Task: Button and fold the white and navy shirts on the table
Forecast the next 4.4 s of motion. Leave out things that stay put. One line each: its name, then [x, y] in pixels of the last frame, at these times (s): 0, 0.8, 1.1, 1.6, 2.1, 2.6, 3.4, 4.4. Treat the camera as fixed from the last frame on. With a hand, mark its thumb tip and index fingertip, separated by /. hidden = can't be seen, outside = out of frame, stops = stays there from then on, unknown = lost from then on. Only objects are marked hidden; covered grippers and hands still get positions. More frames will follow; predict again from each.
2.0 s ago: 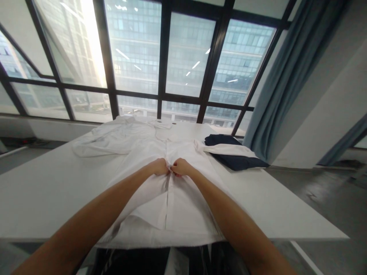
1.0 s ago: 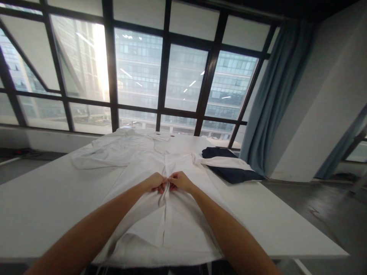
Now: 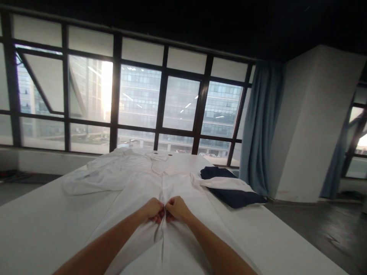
left hand: [166, 205]/[163, 214] [166, 203]/[162, 214] [168, 202]/[160, 209] [164, 204]/[159, 208] [167, 201]/[160, 209] [166, 202]/[162, 207] [165, 202]/[164, 205] outside/[153, 266]
right hand: [167, 207]/[166, 211] [166, 206]/[166, 208] [166, 205]/[166, 205] [166, 206]/[165, 207] [167, 203]/[166, 207] [167, 204]/[166, 206] [168, 203]/[167, 204] [166, 213]/[170, 217]

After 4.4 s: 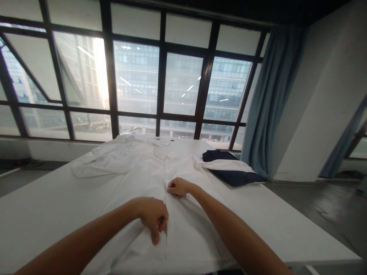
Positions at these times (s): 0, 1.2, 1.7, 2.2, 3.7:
white button-up shirt: [167, 196] [168, 185] [166, 180] [167, 188] [163, 198]
left hand: [156, 243]/[159, 233] [158, 184]/[160, 176] [159, 185]/[160, 175] [145, 157]/[152, 166] [136, 190]/[144, 181]
right hand: [169, 192]/[173, 195] [223, 158]/[228, 161] unknown

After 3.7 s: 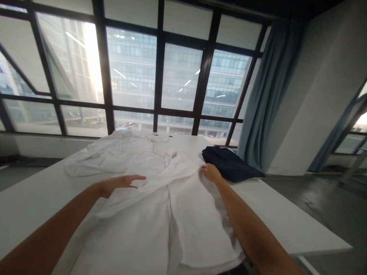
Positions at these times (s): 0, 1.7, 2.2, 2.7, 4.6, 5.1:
white button-up shirt: [166, 196] [181, 184] [184, 182] [181, 185] [178, 187] [174, 189]

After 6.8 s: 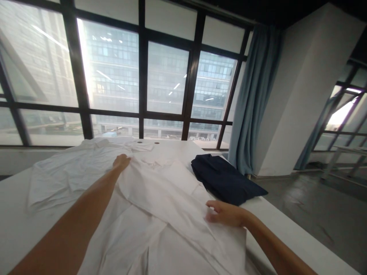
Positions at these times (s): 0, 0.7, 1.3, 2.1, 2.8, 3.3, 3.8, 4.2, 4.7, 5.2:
white button-up shirt: [163, 214] [159, 218] [156, 212] [152, 209] [144, 206] [150, 208] [149, 202] [142, 197] [136, 203] [136, 206]
left hand: [131, 158]/[127, 160] [144, 174]/[140, 165] [139, 169]/[135, 164] [128, 174]/[119, 176] [115, 172]/[116, 164] [135, 157]/[130, 159] [130, 144]/[129, 144] [129, 165]/[127, 164] [93, 223]/[87, 224] [62, 242]/[77, 217]
right hand: [206, 218]/[204, 209] [201, 215]/[201, 205] [178, 190]/[178, 182] [170, 177]/[174, 170] [162, 174]/[169, 167] [174, 164]/[179, 162] [175, 155]/[177, 155] [161, 170]/[163, 170] [177, 204]/[186, 200] [187, 195]/[191, 194]

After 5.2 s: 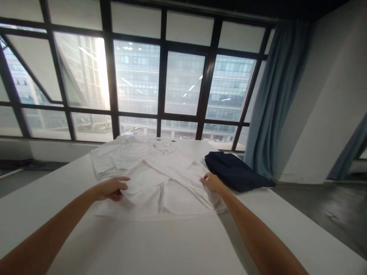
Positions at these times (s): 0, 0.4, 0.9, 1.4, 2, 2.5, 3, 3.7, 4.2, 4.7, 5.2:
white button-up shirt: [165, 180] [166, 180] [165, 180] [167, 195] [165, 192] [165, 191] [165, 192] [165, 191] [165, 188] [167, 187] [166, 182]
left hand: [128, 188]/[130, 180] [127, 192]/[125, 182] [142, 201]/[149, 190] [149, 184]/[147, 189] [142, 162]/[140, 165] [151, 154]/[147, 155] [150, 151]/[144, 154] [157, 157]/[154, 153] [160, 159]/[157, 155] [167, 190]/[171, 178] [166, 184]/[169, 174]
right hand: [201, 178]/[205, 179] [202, 181]/[206, 181] [195, 188]/[194, 177] [194, 191]/[197, 187] [193, 163]/[194, 163] [185, 158]/[187, 159] [187, 156]/[189, 157] [179, 157]/[182, 156] [179, 159]/[181, 157] [172, 177]/[173, 170] unknown

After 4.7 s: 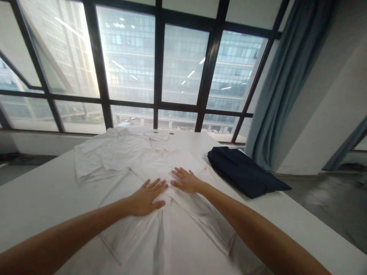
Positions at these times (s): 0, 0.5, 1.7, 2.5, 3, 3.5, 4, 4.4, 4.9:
white button-up shirt: [165, 195] [164, 187] [164, 188] [172, 185] [164, 190] stops
left hand: [165, 201]/[169, 184] [164, 190]/[167, 177] [100, 205]/[92, 210] unknown

